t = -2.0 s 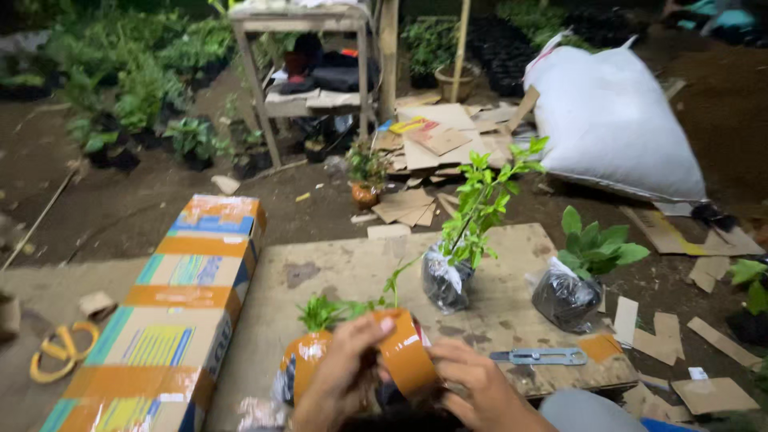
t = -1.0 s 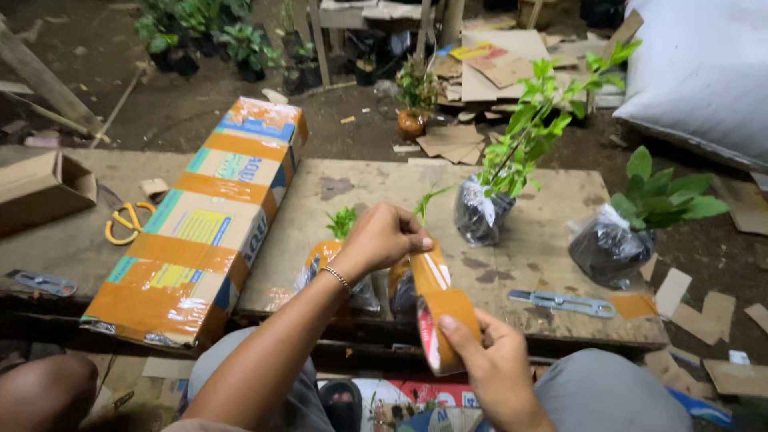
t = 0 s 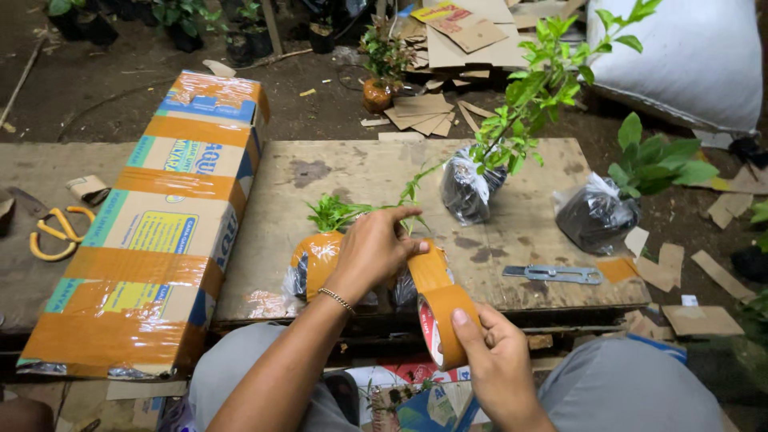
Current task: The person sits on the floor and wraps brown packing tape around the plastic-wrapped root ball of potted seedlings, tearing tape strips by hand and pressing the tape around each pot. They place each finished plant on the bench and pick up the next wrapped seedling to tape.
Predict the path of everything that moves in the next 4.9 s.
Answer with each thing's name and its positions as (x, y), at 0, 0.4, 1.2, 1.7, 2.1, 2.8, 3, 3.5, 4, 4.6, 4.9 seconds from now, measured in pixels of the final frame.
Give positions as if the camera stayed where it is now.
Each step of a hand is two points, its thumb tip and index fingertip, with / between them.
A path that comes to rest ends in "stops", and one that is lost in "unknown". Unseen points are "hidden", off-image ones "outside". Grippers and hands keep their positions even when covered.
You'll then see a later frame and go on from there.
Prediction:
brown packing tape roll: (449, 325) (443, 324) (426, 325) (425, 323) (438, 327) (444, 392) (452, 398) (449, 404) (455, 426) (454, 419) (455, 419)
blue-grey utility knife: (553, 274) (553, 274) (553, 274) (553, 274) (553, 274) (553, 274) (553, 274) (553, 274) (540, 272) (528, 269) (515, 342)
left hand: (426, 249)/(417, 214) (424, 252)/(406, 218) (420, 237)/(437, 242) (410, 319)/(423, 243) (413, 305)/(429, 244) (412, 295)/(437, 252) (419, 291)/(447, 257) (407, 351)/(397, 302) (446, 395)/(447, 375) (460, 415)/(456, 372) (457, 398)/(457, 370)
right hand: (459, 317)/(445, 310) (450, 317)/(440, 302) (432, 313)/(419, 301) (429, 306)/(417, 307) (431, 337)/(428, 323) (446, 363)/(433, 374) (450, 367)/(441, 376) (460, 394)/(447, 391) (533, 291)/(532, 264) (543, 288)/(530, 259) (519, 381)/(480, 336)

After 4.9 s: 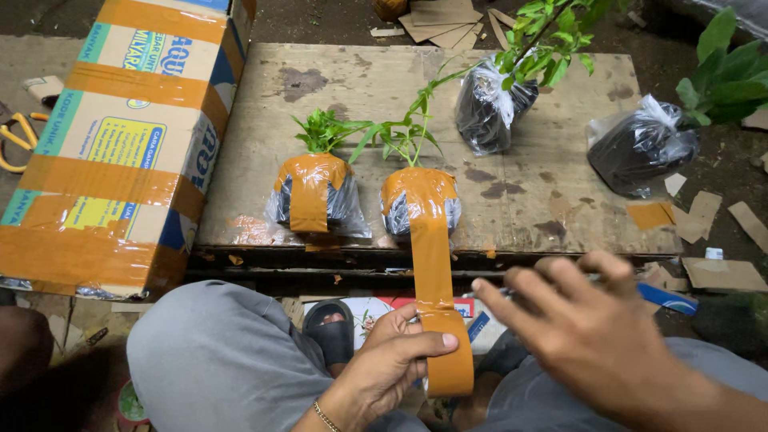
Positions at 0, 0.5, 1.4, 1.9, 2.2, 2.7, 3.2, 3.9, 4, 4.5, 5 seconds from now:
brown packing tape roll: (446, 356) (452, 352) (427, 346) (421, 372) (436, 380) (432, 371) (420, 141) (440, 237) (446, 249) (434, 232) (436, 229)
taped seedling with long narrow leaves: (419, 202) (419, 202) (419, 201) (443, 204) (435, 254) (420, 207) (414, 223) (409, 208) stops
blue-grey utility knife: (522, 289) (485, 296) (553, 199) stops
left hand: (450, 337)/(454, 309) (452, 330)/(460, 305) (434, 355)/(441, 301) (416, 371)/(428, 358) (426, 360)/(436, 371) (423, 395)/(442, 343) (389, 116)/(407, 97) (438, 181)/(428, 181) (434, 177)/(426, 171) (426, 174)/(421, 168) (426, 141)/(449, 177)
right hand: (519, 326)/(482, 278) (500, 332)/(466, 281) (431, 254)/(439, 167) (454, 253)/(449, 181) (472, 296)/(428, 226) (418, 256)/(369, 182) (435, 208)/(437, 124) (441, 275)/(446, 245) (441, 264)/(439, 246) (429, 214)/(422, 206) (433, 221)/(426, 212)

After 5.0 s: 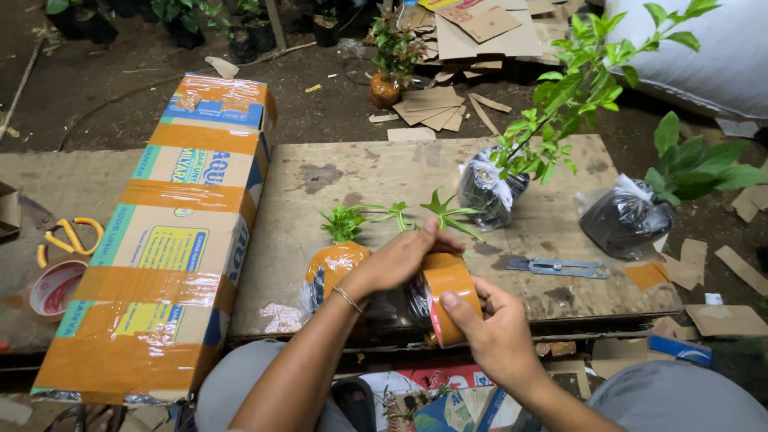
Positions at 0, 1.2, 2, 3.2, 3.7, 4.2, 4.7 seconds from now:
brown packing tape roll: (452, 302) (475, 379) (477, 429) outside outside outside outside
left hand: (435, 221)/(457, 249) (426, 312)/(443, 243) (411, 331)/(481, 271) (477, 408)/(480, 405) (482, 418)/(484, 397) outside/(485, 397) (486, 413)/(482, 397)
right hand: (449, 296)/(440, 285) (472, 370)/(473, 383) (480, 425)/(471, 416) (391, 295)/(374, 252) (551, 265)/(544, 239) (575, 274)/(567, 254) (557, 399)/(514, 368)

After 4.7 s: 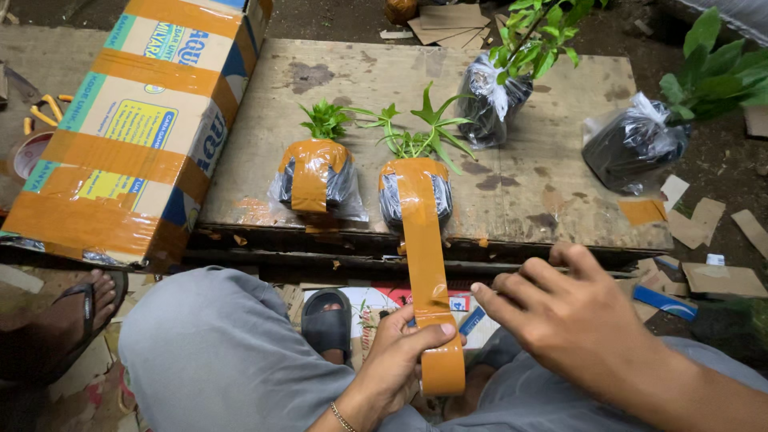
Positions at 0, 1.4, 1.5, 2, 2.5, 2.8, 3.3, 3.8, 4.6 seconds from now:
brown packing tape roll: (440, 358) (434, 355) (435, 353) (421, 350) (409, 350) (415, 347) (423, 350) (420, 346) (397, 305)
left hand: (448, 325)/(449, 314) (441, 327)/(444, 312) (441, 331)/(440, 308) (432, 339)/(437, 312) (429, 343)/(436, 316) (435, 347)/(436, 314) (443, 348)/(442, 310) (436, 340)/(438, 314) (407, 345)/(411, 300)
right hand: (517, 315)/(479, 283) (561, 247)/(539, 224) (556, 198)/(544, 179) (553, 208)/(546, 194) (553, 203)/(545, 192) (552, 211)/(548, 191) (423, 271)/(439, 177) (424, 287)/(393, 174) (414, 240)/(422, 158)

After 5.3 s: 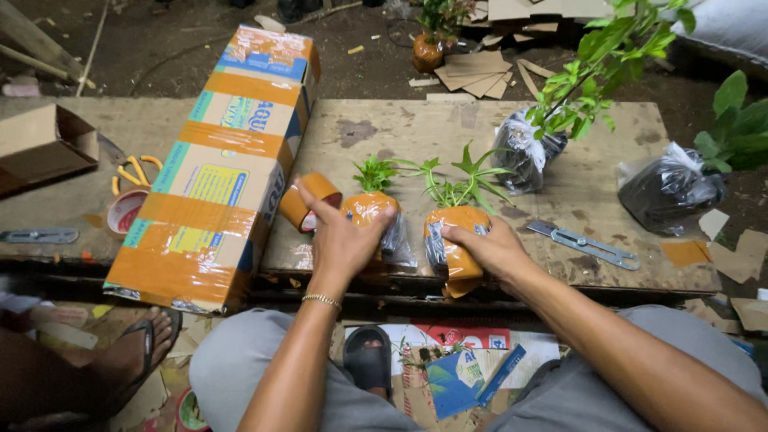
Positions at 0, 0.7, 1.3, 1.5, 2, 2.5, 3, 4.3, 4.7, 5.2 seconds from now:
brown packing tape roll: (310, 202) (310, 202) (310, 202) (310, 202) (310, 202) (310, 202) (310, 202) (341, 207) (390, 211) (379, 217)
taped seedling with long narrow leaves: (457, 242) (447, 245) (437, 255) (440, 240) (442, 241) (442, 242) (442, 233) (437, 256) stops
taped seedling with short bushy leaves: (372, 227) (374, 245) (372, 256) (376, 237) (380, 236) (381, 238) (380, 227) (378, 253) stops
left hand: (389, 216)/(292, 186) (393, 237)/(300, 194) (394, 248)/(296, 209) (396, 225)/(304, 185) (396, 203)/(320, 181) (389, 211)/(329, 178) (381, 193)/(322, 173) (346, 212)/(355, 206) (334, 207)/(341, 217) (349, 210)/(344, 217)
right hand: (444, 231)/(446, 222) (438, 234)/(446, 224) (426, 243)/(430, 233) (429, 228)/(437, 221) (436, 221)/(466, 214) (441, 215)/(457, 212) (442, 199)/(460, 200) (382, 190)/(373, 202) (374, 181)/(387, 201) (360, 191)/(377, 202)

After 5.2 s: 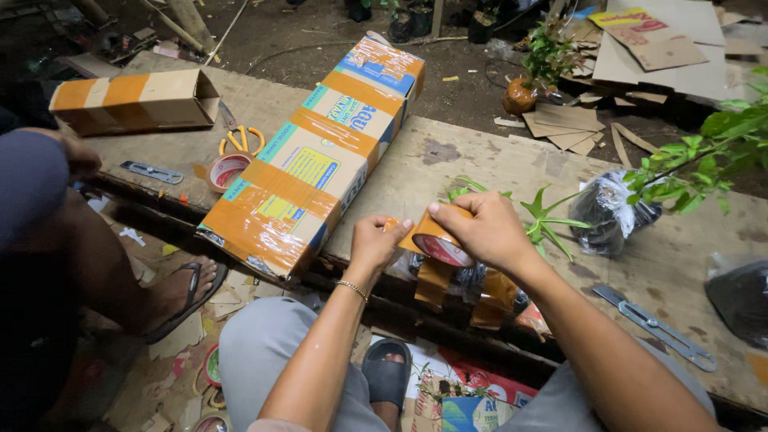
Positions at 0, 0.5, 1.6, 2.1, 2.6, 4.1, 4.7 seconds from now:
brown packing tape roll: (445, 236) (451, 236) (454, 239) (454, 241) (458, 241) (481, 240) (525, 264)
taped seedling with short bushy leaves: (434, 269) (434, 269) (434, 269) (435, 277) (436, 276) (452, 261) (456, 261)
left hand: (409, 223)/(402, 228) (404, 233)/(374, 226) (409, 241)/(400, 209) (458, 274)/(438, 209) (455, 272)/(434, 212) (471, 270)/(457, 210) (464, 298)/(451, 219)
right hand: (433, 208)/(444, 222) (439, 210)/(449, 234) (449, 212)/(444, 229) (458, 215)/(464, 234) (462, 217)/(463, 235) (479, 211)/(486, 221) (522, 225)/(525, 238)

